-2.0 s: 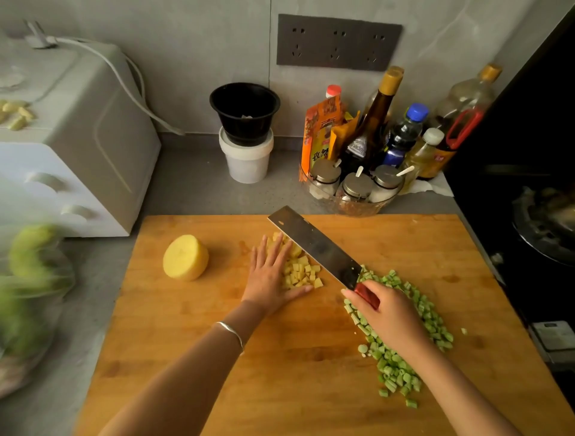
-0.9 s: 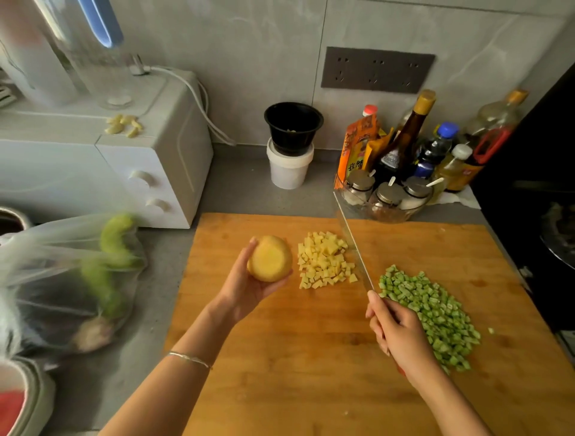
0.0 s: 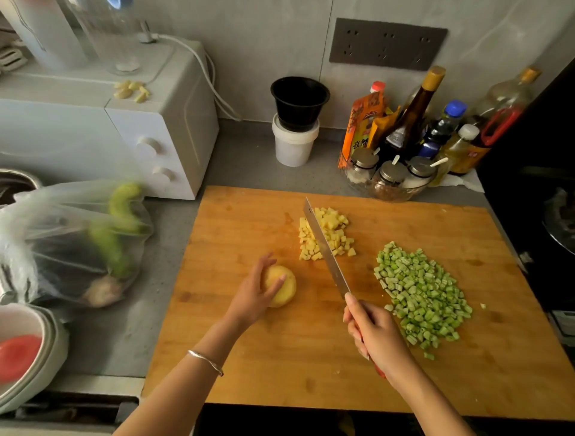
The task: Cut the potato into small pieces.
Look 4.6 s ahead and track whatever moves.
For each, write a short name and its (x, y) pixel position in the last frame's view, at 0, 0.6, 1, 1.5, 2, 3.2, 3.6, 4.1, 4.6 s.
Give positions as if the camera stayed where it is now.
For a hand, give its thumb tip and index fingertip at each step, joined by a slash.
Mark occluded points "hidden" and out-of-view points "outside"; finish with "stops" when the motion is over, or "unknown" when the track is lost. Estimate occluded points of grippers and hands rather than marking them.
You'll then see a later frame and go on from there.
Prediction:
cleaver with red handle: (332, 263) (302, 277) (298, 272) (298, 266) (294, 271) (290, 272) (288, 275) (284, 273) (284, 271)
left hand: (285, 276)/(273, 253) (278, 275)/(269, 274) (278, 275)/(268, 274) (276, 277)/(267, 272) (270, 281)/(263, 278) (269, 286)/(262, 284) stops
right hand: (347, 297)/(346, 323) (320, 303)/(321, 338) (314, 295)/(322, 331) (314, 291)/(319, 327) (311, 299)/(320, 334) (306, 299)/(316, 336) (302, 298)/(311, 337) (296, 290)/(303, 329) (294, 286)/(302, 321)

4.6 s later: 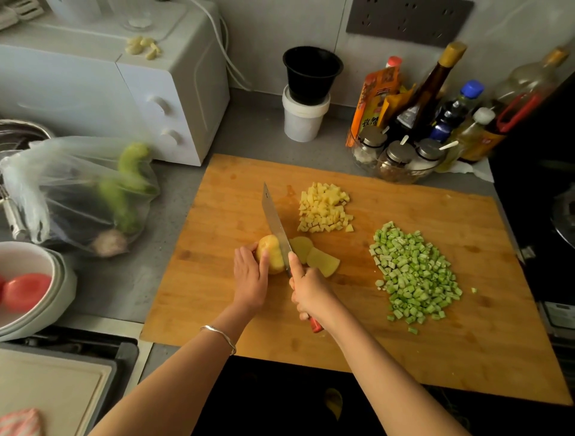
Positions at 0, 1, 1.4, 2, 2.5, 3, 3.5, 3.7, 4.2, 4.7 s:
cleaver with red handle: (280, 236) (280, 236) (290, 238) (279, 228) (280, 232) (276, 233) (277, 236) (271, 231) (290, 224) (274, 227)
right hand: (288, 250)/(293, 284) (288, 260)/(292, 293) (301, 253)/(306, 282) (296, 253)/(303, 288) (294, 251)/(302, 286) (285, 248)/(293, 285) (285, 258)/(290, 293) (285, 247)/(292, 277) (307, 245)/(310, 277) (293, 250)/(299, 283)

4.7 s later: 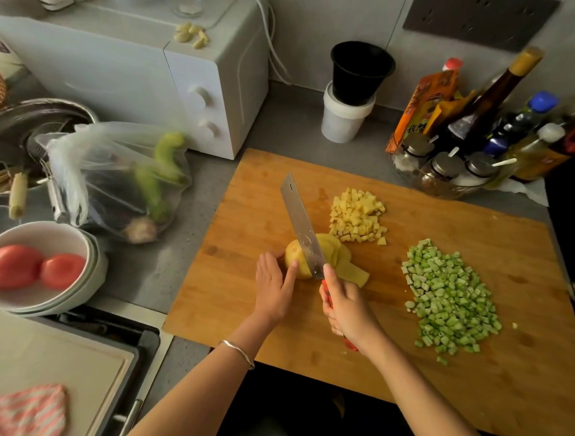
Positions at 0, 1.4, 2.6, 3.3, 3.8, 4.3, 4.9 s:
cleaver with red handle: (306, 236) (297, 237) (311, 236) (307, 253) (342, 244) (319, 244) (311, 242)
left hand: (295, 259)/(285, 259) (295, 261)/(285, 261) (295, 259)/(285, 254) (296, 258)/(286, 250) (305, 255)/(294, 245) (304, 278)/(301, 251) (305, 282)/(301, 252)
right hand: (325, 263)/(328, 298) (307, 248)/(315, 283) (329, 250)/(332, 285) (316, 280)/(319, 313) (357, 265)/(354, 301) (332, 272)/(335, 308) (323, 263)/(324, 302)

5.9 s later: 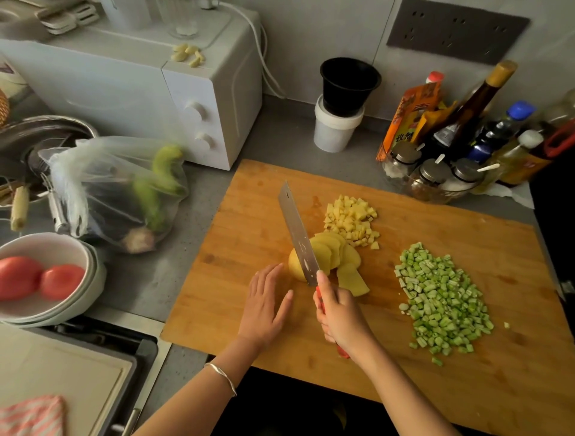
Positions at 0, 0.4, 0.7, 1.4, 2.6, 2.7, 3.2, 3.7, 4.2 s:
cleaver with red handle: (303, 245) (300, 246) (298, 247) (292, 242) (370, 230) (377, 232) (383, 235) (361, 235) (362, 239)
peeled potato chunk: (297, 264) (297, 264) (297, 264) (297, 264) (313, 254) (317, 252) (320, 248) (301, 253) (286, 227)
stack of potato slices: (326, 252) (326, 252) (326, 252) (326, 252) (338, 250) (342, 248) (329, 254) hidden hidden
left hand: (291, 289)/(283, 264) (281, 285)/(272, 267) (281, 285)/(272, 267) (274, 279)/(256, 255) (344, 269)/(323, 229) (348, 264)/(330, 227) (332, 257)/(328, 229) (318, 265)/(305, 229) (300, 234)/(289, 210)
right hand: (317, 270)/(322, 305) (314, 270)/(320, 305) (311, 270)/(317, 307) (304, 270)/(305, 302) (385, 253)/(384, 288) (391, 257)/(389, 292) (398, 263)/(392, 298) (375, 259)/(371, 294) (376, 264)/(371, 297)

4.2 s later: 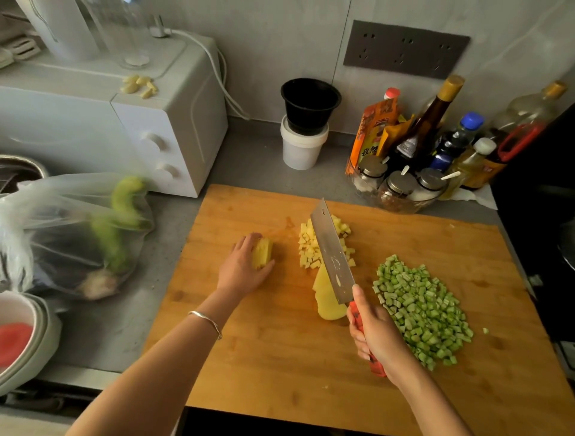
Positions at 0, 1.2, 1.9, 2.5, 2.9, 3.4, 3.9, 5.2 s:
cleaver with red handle: (335, 262) (366, 272) (359, 273) (360, 274) (361, 270) (352, 274) (367, 271) (349, 283)
large potato slice: (330, 306) (334, 308) (320, 340) (333, 317) (301, 289) (299, 299) hidden (304, 302)
small potato slice: (322, 280) (322, 280) (322, 280) (322, 280) (322, 280) (322, 280) (328, 280) (300, 293)
left hand: (275, 259)/(261, 234) (332, 318)/(334, 280) (342, 326)/(331, 299) (327, 322)/(329, 312) (294, 280)/(293, 275) (307, 314)/(290, 271) (336, 289)/(327, 260) (258, 261)/(264, 232)
right hand: (351, 287)/(350, 322) (383, 298)/(384, 336) (375, 296)/(373, 334) (375, 296)/(376, 334) (376, 293)/(376, 330) (367, 295)/(368, 332) (382, 293)/(382, 331) (364, 307)/(366, 344)

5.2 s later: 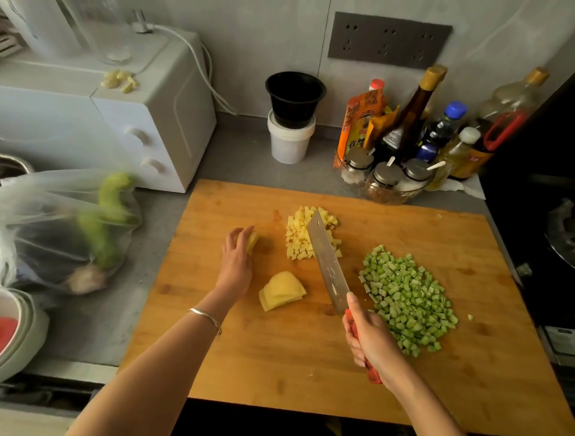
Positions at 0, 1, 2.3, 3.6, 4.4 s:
cleaver with red handle: (332, 271) (324, 273) (290, 289) (296, 286) (297, 288)
peeled potato chunk: (247, 242) (233, 232) stops
stack of potato slices: (282, 291) (272, 298) (273, 300) (287, 298) (286, 299)
left hand: (245, 254)/(250, 225) (283, 301)/(286, 284) (292, 315)/(273, 283) (285, 291)/(281, 276) (278, 291)/(273, 292)
right hand: (345, 295)/(348, 331) (338, 300)/(340, 336) (304, 316)/(311, 353) (312, 313)/(321, 348) (317, 318)/(326, 356)

